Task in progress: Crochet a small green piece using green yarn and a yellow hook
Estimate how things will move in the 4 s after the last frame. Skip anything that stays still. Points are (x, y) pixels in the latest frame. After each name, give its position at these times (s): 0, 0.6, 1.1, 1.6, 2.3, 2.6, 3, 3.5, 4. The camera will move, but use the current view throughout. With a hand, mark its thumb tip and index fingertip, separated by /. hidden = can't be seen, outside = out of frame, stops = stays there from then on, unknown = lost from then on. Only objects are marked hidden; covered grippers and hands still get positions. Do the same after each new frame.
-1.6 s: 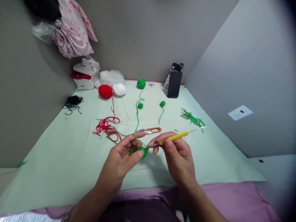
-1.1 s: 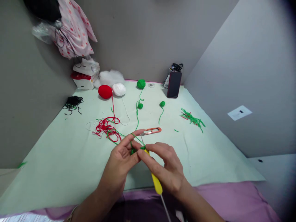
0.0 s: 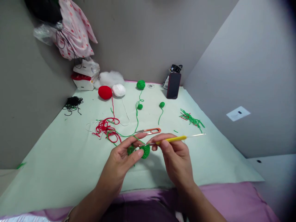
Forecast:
yellow crochet hook: (171, 140) (178, 170) (157, 180) (177, 149) (172, 149) (172, 141) (178, 165) (176, 148) (174, 136)
small green crochet piece: (145, 152) (141, 150) (143, 148) (146, 153) (145, 155) (144, 153) (140, 150) (145, 154) (141, 157)
left hand: (145, 146)/(146, 135) (143, 147)/(141, 136) (145, 146)/(142, 133) (147, 148)/(145, 133) (149, 150)/(146, 135) (145, 148)/(145, 134) (143, 149)/(140, 134) (147, 148)/(145, 133) (147, 152)/(149, 134)
right hand: (161, 140)/(153, 142) (158, 160)/(146, 156) (148, 158)/(137, 157) (160, 147)/(152, 149) (157, 148)/(150, 148) (163, 140)/(156, 142) (158, 156)/(146, 153) (161, 147)/(152, 148) (168, 135)/(162, 142)

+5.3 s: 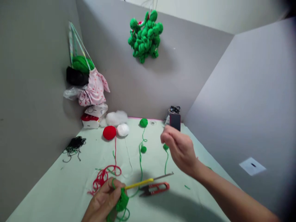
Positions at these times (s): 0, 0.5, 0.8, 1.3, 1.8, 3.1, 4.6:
yellow crochet hook: (139, 184) (147, 193) (153, 199) (164, 213) outside outside outside
small green crochet piece: (122, 201) (128, 208) (133, 213) outside outside outside outside
right hand: (164, 132)/(164, 147) (142, 84)/(141, 90) (138, 122)/(141, 127) (150, 221)/(142, 213) outside outside outside

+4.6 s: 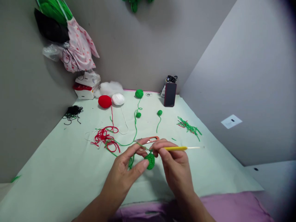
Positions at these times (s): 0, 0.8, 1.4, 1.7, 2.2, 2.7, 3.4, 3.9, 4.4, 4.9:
yellow crochet hook: (174, 149) (179, 156) (177, 148) (177, 149) (157, 190) (172, 157) (178, 152) (180, 143) (198, 140) (179, 142)
small green crochet piece: (150, 161) (141, 159) (144, 160) (143, 160) (141, 158) (142, 159) (139, 160) (160, 161) (187, 155) (159, 159)
left hand: (151, 156)/(149, 141) (144, 156)/(145, 141) (147, 155)/(146, 141) (145, 155)/(145, 142) (146, 155)/(143, 137) (146, 156)/(145, 140) (143, 154)/(146, 144) (131, 144)/(129, 148) (104, 104)/(100, 105) unknown
right hand: (158, 148)/(153, 151) (162, 155)/(153, 158) (165, 147)/(158, 153) (163, 150)/(156, 156) (148, 166)/(138, 165) (155, 153)/(148, 153) (161, 152)/(153, 154) (173, 145)/(167, 150) (190, 142)/(184, 146) (172, 143)/(165, 149)

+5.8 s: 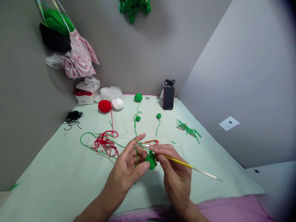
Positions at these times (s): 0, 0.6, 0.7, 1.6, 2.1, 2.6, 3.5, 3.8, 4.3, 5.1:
yellow crochet hook: (177, 161) (176, 150) (178, 152) (161, 187) (172, 148) (171, 147) (188, 172) (184, 157) (183, 203) (181, 178)
small green crochet piece: (151, 160) (144, 161) (143, 160) (147, 162) (150, 163) (146, 166) (142, 162) (143, 164) (141, 161) (142, 161)
left hand: (150, 159)/(145, 135) (144, 153)/(143, 137) (145, 155)/(143, 138) (149, 155)/(148, 141) (151, 162)/(154, 143) (148, 163)/(150, 144) (147, 162)/(146, 146) (148, 161)/(147, 144) (145, 162)/(147, 160) (147, 156)/(147, 142)
right hand: (158, 154)/(154, 153) (164, 150)/(156, 153) (165, 152)/(156, 154) (150, 164)/(144, 158) (161, 149)/(155, 152) (164, 148)/(157, 155) (167, 166)/(156, 165) (168, 158)/(160, 161) (157, 177)/(149, 174) (158, 165)/(150, 162)

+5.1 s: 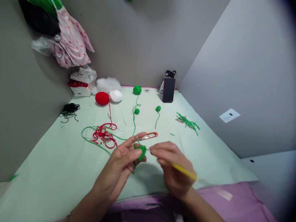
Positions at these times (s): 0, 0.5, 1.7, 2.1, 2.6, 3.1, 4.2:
yellow crochet hook: (181, 169) (177, 158) (179, 144) (165, 182) (156, 177) (173, 143) (179, 149)
right hand: (157, 156)/(149, 153) (158, 153)/(149, 154) (165, 146)/(156, 149) (150, 157)/(141, 155) (148, 157)/(139, 153) (158, 144)/(152, 145) (160, 149)/(151, 150)

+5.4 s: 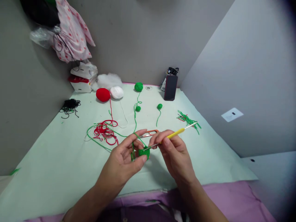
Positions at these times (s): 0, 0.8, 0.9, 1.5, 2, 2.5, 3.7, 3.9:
yellow crochet hook: (173, 134) (168, 188) (158, 185) (174, 150) (173, 134) (174, 136) (182, 146) (175, 147)
small green crochet piece: (144, 153) (140, 145) (143, 146) (144, 154) (140, 156) (143, 152) stops
left hand: (149, 155)/(147, 132) (141, 148)/(146, 132) (145, 148)/(143, 129) (151, 152)/(149, 133) (146, 153)/(151, 135) (147, 150)/(148, 134) (145, 148)/(145, 133) (149, 150)/(147, 134)
right hand: (163, 137)/(157, 144) (148, 157)/(141, 158) (147, 156)/(138, 159) (155, 150)/(147, 150) (164, 140)/(157, 145) (164, 138)/(157, 142) (164, 147)/(155, 148) (156, 147)/(149, 146)

